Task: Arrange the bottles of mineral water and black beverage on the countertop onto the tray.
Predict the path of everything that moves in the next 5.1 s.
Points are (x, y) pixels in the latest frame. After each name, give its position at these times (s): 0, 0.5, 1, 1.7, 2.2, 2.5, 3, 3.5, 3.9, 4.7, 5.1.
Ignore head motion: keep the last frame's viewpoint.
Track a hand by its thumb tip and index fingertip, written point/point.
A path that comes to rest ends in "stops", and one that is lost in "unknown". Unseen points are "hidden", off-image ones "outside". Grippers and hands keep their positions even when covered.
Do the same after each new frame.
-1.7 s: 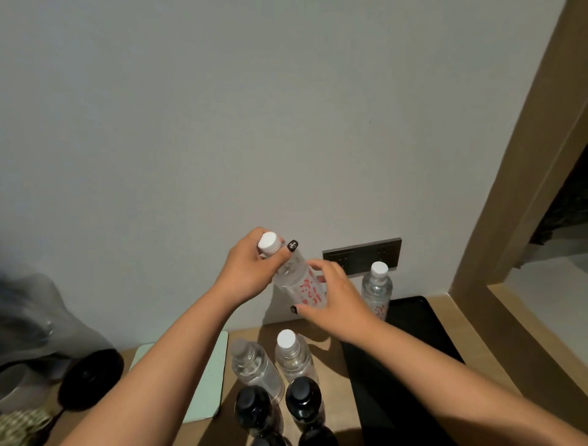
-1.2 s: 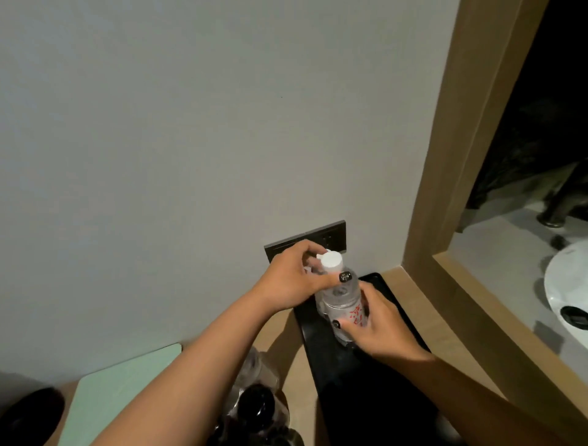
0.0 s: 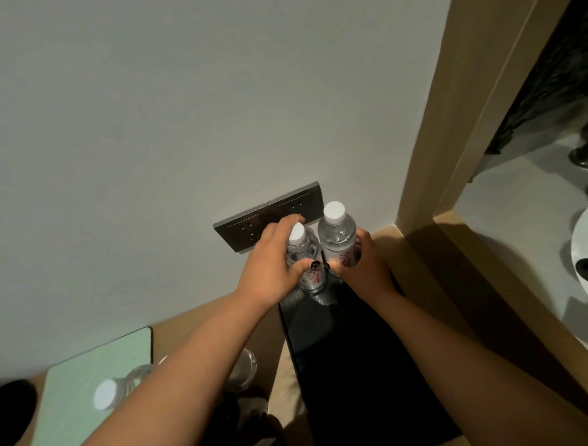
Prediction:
clear water bottle with white cap: (129, 386) (129, 386) (129, 386) (129, 386) (133, 430) (105, 428) outside (154, 414) (313, 305) (327, 296) (320, 311)
clear water bottle with white cap: (239, 370) (239, 370) (239, 370) (239, 370) (239, 370) (239, 370) (239, 370) (239, 370) (232, 369) (225, 356) (226, 356)
left hand: (313, 261)/(304, 217) (311, 258)/(302, 215) (311, 255)/(303, 209) (258, 276)/(238, 236) (124, 401)/(125, 363) (86, 398)/(81, 386) outside (25, 348)/(41, 277) (226, 381)/(222, 332) (222, 362)/(199, 333) (225, 363)/(213, 330)
right hand: (329, 265)/(346, 229) (330, 264)/(348, 232) (331, 263)/(348, 230) (319, 285)/(348, 230) (167, 394)/(165, 352) (141, 423)/(135, 381) outside/(23, 380) (190, 412)/(211, 337) (303, 341)/(325, 288) (319, 329)/(340, 285) (316, 341)/(331, 294)

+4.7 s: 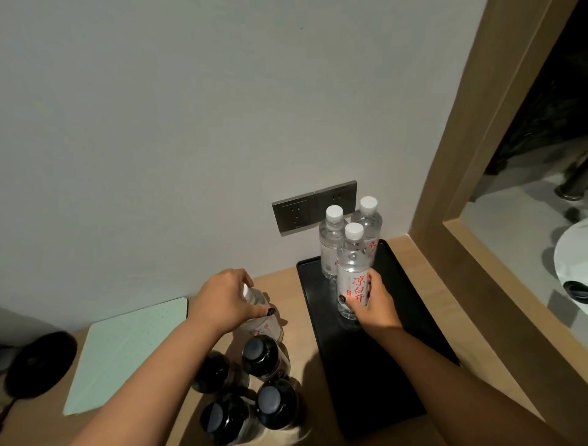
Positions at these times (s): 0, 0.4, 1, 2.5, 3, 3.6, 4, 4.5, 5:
clear water bottle with white cap: (354, 273) (348, 283) (344, 277) (389, 258) (381, 261) (383, 266) stops
clear water bottle with white cap: (262, 316) (263, 317) (263, 318) (346, 273) stops
black beverage bottle: (215, 372) (215, 372) (215, 372) (215, 372) (215, 372) (215, 372) (210, 373) (183, 368) (112, 391)
left hand: (271, 307)/(253, 284) (273, 308)/(263, 284) (271, 303)/(258, 289) (358, 278)/(346, 242) (357, 276)/(344, 245) (303, 277)/(294, 249) (215, 365)/(210, 337) (157, 347)/(156, 333) (48, 372)/(86, 338)
right hand: (344, 300)/(363, 268) (342, 309)/(356, 274) (331, 310)/(359, 273) (368, 284)/(385, 254) (360, 278)/(369, 269) (372, 306)/(400, 282) (306, 340)/(325, 302) (253, 376)/(247, 340) (129, 433)/(144, 351)

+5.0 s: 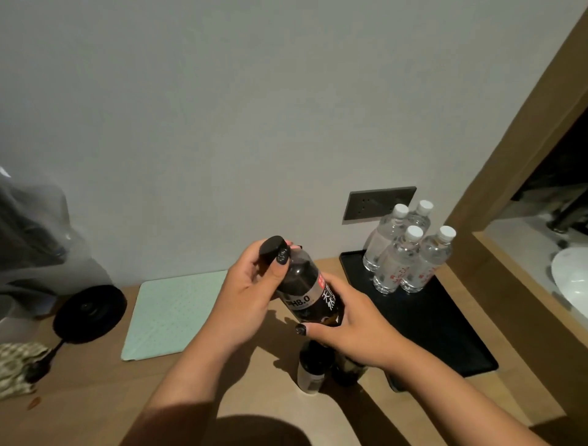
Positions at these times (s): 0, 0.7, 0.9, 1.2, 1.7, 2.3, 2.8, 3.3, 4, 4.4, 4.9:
clear water bottle with white cap: (428, 260) (428, 260) (428, 260) (428, 260) (428, 260) (428, 260) (428, 260) (441, 260) (440, 252) stops
black beverage bottle: (303, 287) (380, 321) (398, 321) (443, 308) (472, 290) (464, 288) (475, 279) (475, 279) (475, 279) (475, 279) (442, 287)
black beverage bottle: (313, 368) (313, 359) (292, 356) (300, 323) (389, 314) (404, 319) (408, 315) (433, 309) (449, 309) (476, 312) (459, 296)
left hand: (287, 255)/(296, 242) (330, 378)/(316, 343) (290, 344)/(283, 332) (294, 301)/(306, 303) (414, 298)/(408, 299) (442, 300)/(417, 296) (446, 297)/(421, 293) (476, 291)/(445, 287) (496, 312)/(459, 288) (517, 321)/(481, 290) (439, 288)/(432, 258)
right hand: (298, 328)/(301, 272) (392, 325)/(366, 317) (416, 313)/(377, 312) (434, 314)/(410, 309) (422, 310)/(422, 289) (416, 319)/(412, 289) (446, 304)/(442, 292) (446, 243)/(439, 224) (489, 247)/(477, 232) (502, 274)/(487, 259) (474, 282)/(463, 266)

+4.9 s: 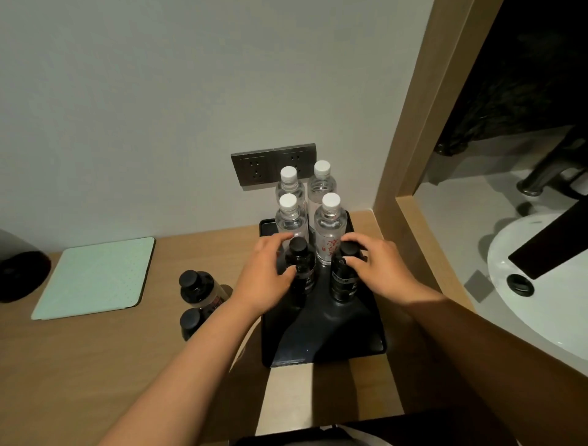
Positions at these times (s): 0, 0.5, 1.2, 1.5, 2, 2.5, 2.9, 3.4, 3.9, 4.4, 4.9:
black beverage bottle: (202, 291) (202, 291) (201, 290) (188, 290) (177, 287) (262, 312) (304, 310) stops
black beverage bottle: (345, 272) (335, 267) stops
black beverage bottle: (193, 324) (193, 324) (193, 324) (197, 336) (220, 335) (302, 360) (316, 379) (310, 377) stops
left hand: (295, 267)/(295, 232) (286, 263)/(286, 225) (195, 294)/(199, 272) (174, 287)/(171, 274) (135, 275)/(140, 259) (259, 305)/(261, 290) (309, 311)/(313, 290) (287, 255)/(285, 235) (301, 258)/(310, 242) (298, 209)/(292, 179) (298, 214)/(300, 194)
right hand: (345, 259)/(339, 240) (334, 256)/(329, 234) (205, 298)/(213, 258) (165, 336)/(174, 304) (216, 322)/(222, 302) (295, 344)/(300, 329) (296, 384)/(296, 353) (319, 309)/(326, 280) (334, 255)/(330, 235) (336, 205)/(345, 181) (336, 221)/(337, 199)

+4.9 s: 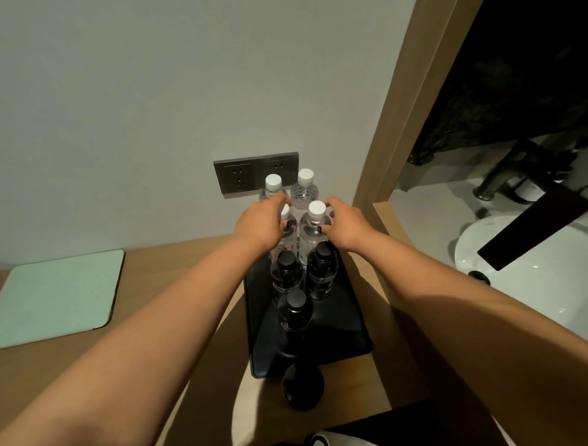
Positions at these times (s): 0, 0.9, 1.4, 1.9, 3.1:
clear water bottle with white cap: (273, 190) (275, 204) stops
black beverage bottle: (303, 385) (303, 385) (303, 385) (303, 385) (340, 310)
left hand: (285, 221)/(287, 202) (270, 192)/(274, 173) (254, 232)/(248, 204) (251, 321)/(248, 288) (308, 320)/(294, 278)
right hand: (322, 227)/(322, 206) (307, 182)/(299, 169) (314, 212)/(307, 184) (292, 370)/(276, 344) (334, 298)/(343, 284)

